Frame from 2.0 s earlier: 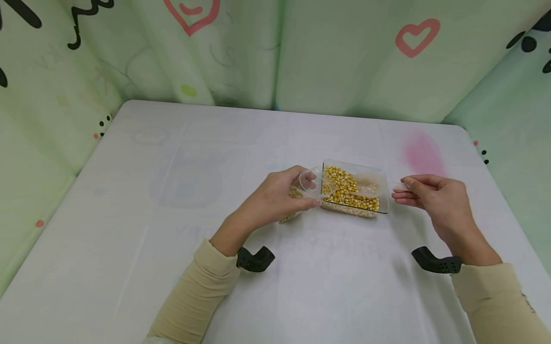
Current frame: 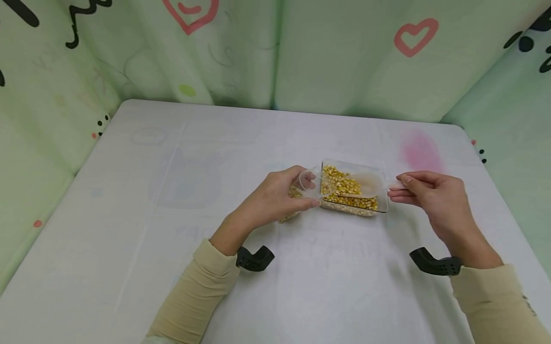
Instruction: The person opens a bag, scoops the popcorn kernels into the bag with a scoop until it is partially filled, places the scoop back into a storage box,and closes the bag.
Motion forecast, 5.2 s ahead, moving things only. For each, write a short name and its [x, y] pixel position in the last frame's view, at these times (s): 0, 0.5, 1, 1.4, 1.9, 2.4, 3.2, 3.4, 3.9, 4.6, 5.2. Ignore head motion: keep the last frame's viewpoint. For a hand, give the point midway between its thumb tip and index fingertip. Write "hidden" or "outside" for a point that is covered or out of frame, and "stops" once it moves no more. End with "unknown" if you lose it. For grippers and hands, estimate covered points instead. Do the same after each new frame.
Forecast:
translucent plastic scoop: [363, 185] [360, 186] [361, 187] [361, 187] [363, 187] [366, 184] [371, 181] [373, 179] [376, 174] [369, 173] [357, 175]
right hand: [402, 177] [396, 181] [399, 182] [401, 183] [402, 184] [405, 184] [413, 179] [416, 176] [420, 171] [417, 167] [407, 165]

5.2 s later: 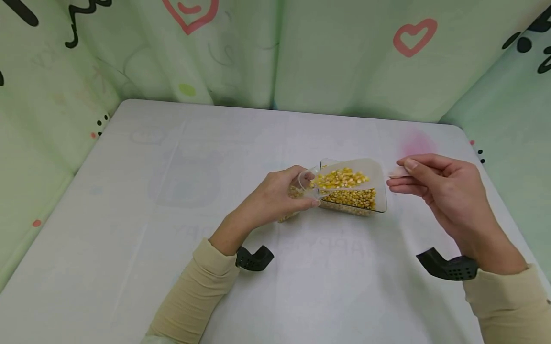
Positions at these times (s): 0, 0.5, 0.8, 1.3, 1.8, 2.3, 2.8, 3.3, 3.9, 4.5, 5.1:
translucent plastic scoop: [356, 175] [353, 176] [353, 176] [354, 175] [362, 173] [383, 166] [388, 175] [392, 179] [391, 185] [386, 189] [381, 192]
right hand: [405, 165] [404, 164] [406, 165] [406, 165] [415, 163] [437, 161] [435, 167] [432, 168] [430, 170] [421, 172] [415, 176]

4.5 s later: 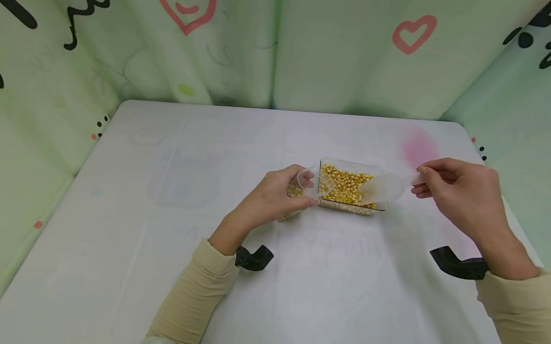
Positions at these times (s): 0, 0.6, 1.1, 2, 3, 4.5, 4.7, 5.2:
translucent plastic scoop: [386, 187] [381, 190] [378, 193] [370, 194] [366, 194] [369, 189] [371, 185] [379, 179]
right hand: [421, 171] [415, 175] [413, 178] [404, 190] [401, 192] [410, 189] [412, 186] [421, 178]

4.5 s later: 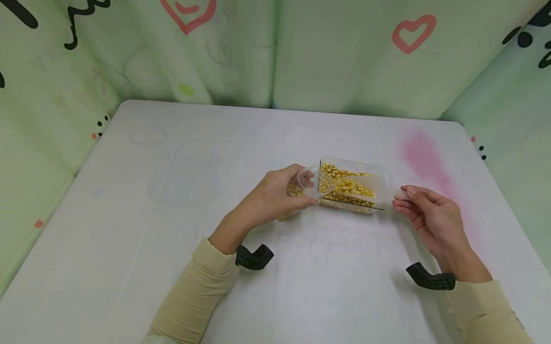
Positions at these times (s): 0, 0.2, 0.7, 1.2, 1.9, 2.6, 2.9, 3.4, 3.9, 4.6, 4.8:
translucent plastic scoop: [368, 188] [370, 184] [378, 178] [379, 173] [368, 169] [360, 169] [356, 170] [353, 170] [351, 170] [353, 169] [356, 169]
right hand: [409, 188] [411, 185] [420, 177] [423, 169] [415, 160] [407, 158] [405, 157] [402, 154] [400, 154] [403, 156] [407, 155]

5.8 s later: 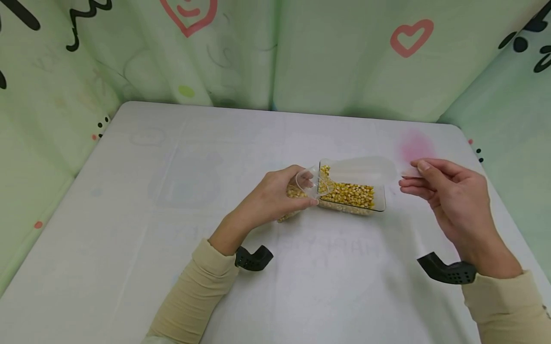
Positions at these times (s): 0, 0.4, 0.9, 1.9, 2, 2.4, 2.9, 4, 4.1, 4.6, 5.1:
translucent plastic scoop: [368, 171] [370, 174] [367, 179] [360, 191] [361, 191] [362, 192] stops
left hand: [319, 191] [320, 191] [319, 191] [320, 191] [319, 190] [319, 190] [320, 190] [313, 174] stops
right hand: [420, 164] [420, 168] [414, 175] [404, 189] [405, 189] [409, 188] [418, 175] [363, 175] [359, 175] [339, 181] [324, 187]

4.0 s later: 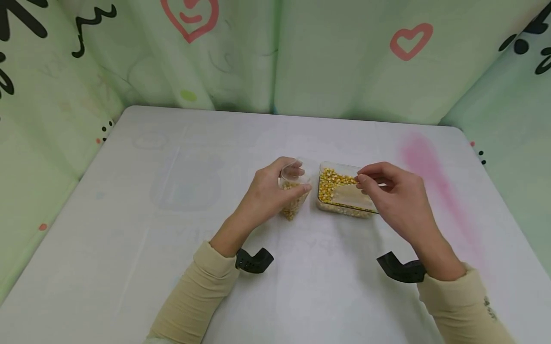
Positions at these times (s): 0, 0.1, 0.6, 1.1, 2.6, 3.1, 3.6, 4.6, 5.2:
left hand: [313, 176] [313, 176] [313, 178] [314, 176] [306, 178] [291, 168] stops
right hand: [363, 177] [359, 177] [339, 183] [324, 189] [322, 188] [325, 182] [336, 175] [331, 178] [332, 179]

